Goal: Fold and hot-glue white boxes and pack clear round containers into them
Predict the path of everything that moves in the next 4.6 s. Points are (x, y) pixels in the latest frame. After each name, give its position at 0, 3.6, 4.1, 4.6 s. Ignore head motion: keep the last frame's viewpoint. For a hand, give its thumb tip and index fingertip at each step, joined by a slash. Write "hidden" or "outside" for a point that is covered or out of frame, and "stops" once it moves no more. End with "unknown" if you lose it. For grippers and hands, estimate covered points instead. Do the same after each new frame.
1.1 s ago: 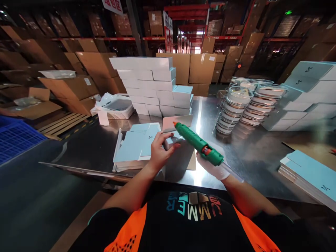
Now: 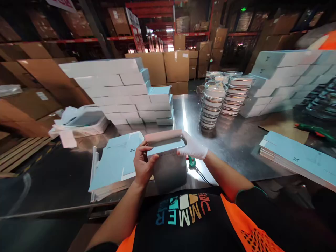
green hot glue gun: (192, 162) hidden (189, 139) (189, 162)
white cardboard box: (168, 161) (155, 161) (158, 158) (162, 159)

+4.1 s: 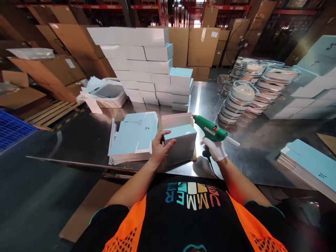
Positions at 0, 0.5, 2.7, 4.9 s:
green hot glue gun: (210, 130) (207, 152) (207, 152) hidden
white cardboard box: (178, 141) (181, 144) (180, 67) (180, 67)
white cardboard box: (134, 134) (134, 134) (184, 140) (181, 136)
left hand: (175, 139)/(170, 133) (171, 138)/(169, 132) (180, 139)/(175, 130) (179, 151)/(167, 134)
right hand: (202, 136)/(201, 141) (196, 127)/(195, 125) (200, 129)/(198, 118) (193, 132)/(193, 127)

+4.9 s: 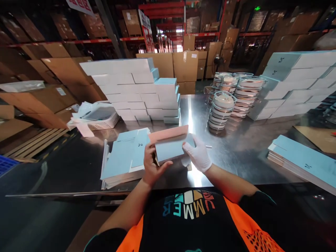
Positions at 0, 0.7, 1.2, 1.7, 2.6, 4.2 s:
green hot glue gun: hidden (198, 139) (198, 136) (197, 133) (190, 154) (190, 154)
white cardboard box: (171, 148) (167, 151) (164, 153) (166, 155) (172, 163) (178, 151)
clear round container: (224, 100) (224, 100) (224, 100) (224, 100) (224, 100) (177, 138)
right hand: (181, 143)/(181, 138) (200, 150)/(200, 145) unknown

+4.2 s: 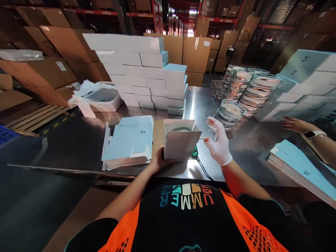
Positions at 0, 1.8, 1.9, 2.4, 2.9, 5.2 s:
green hot glue gun: (195, 151) (189, 142) (185, 143) (200, 131) (196, 150) (196, 150)
white cardboard box: (180, 142) (174, 140) (174, 141) (172, 144) (172, 144) (176, 60)
white cardboard box: (130, 139) (130, 139) (130, 139) (130, 139) (130, 139) (189, 139)
left hand: (174, 161)/(166, 147) (170, 141)/(166, 135) (173, 143)/(167, 136) (163, 138)/(160, 134) (163, 139)/(162, 134) (179, 144)/(159, 124)
right hand: (200, 138)/(204, 121) (186, 152)/(190, 153) (181, 153)/(186, 155) (195, 136)/(192, 139) (192, 128)/(189, 127) (207, 128)/(190, 121)

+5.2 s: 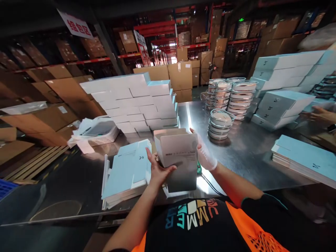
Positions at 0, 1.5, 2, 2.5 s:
green hot glue gun: (199, 167) (213, 139) (185, 153) hidden
white cardboard box: (178, 161) hidden (173, 162) (173, 168)
right hand: (196, 145)/(182, 139) (203, 154)/(201, 146) (186, 162)/(191, 163) unknown

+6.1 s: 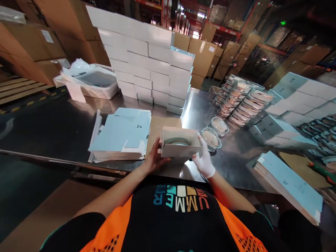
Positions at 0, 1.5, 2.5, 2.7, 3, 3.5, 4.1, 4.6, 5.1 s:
white cardboard box: (180, 143) (173, 138) (167, 144) (167, 147) (170, 144) (170, 142) (203, 56) (186, 43) (186, 43)
white cardboard box: (122, 130) (122, 130) (122, 130) (122, 130) (122, 130) (122, 130) (129, 131) (123, 115) (175, 121)
left hand: (170, 158)/(163, 140) (172, 138)/(167, 131) (163, 139)/(159, 134) (165, 141)/(158, 134) (168, 144)/(167, 140) (168, 144)/(169, 141) (123, 128)/(112, 129) (112, 113)/(102, 115) (169, 132)/(157, 114)
right hand: (195, 155)/(196, 134) (188, 150)/(189, 151) (179, 134)/(182, 131) (176, 143)/(180, 132) (181, 146)/(179, 141) (181, 146)/(178, 141) (212, 55)/(214, 61) unknown

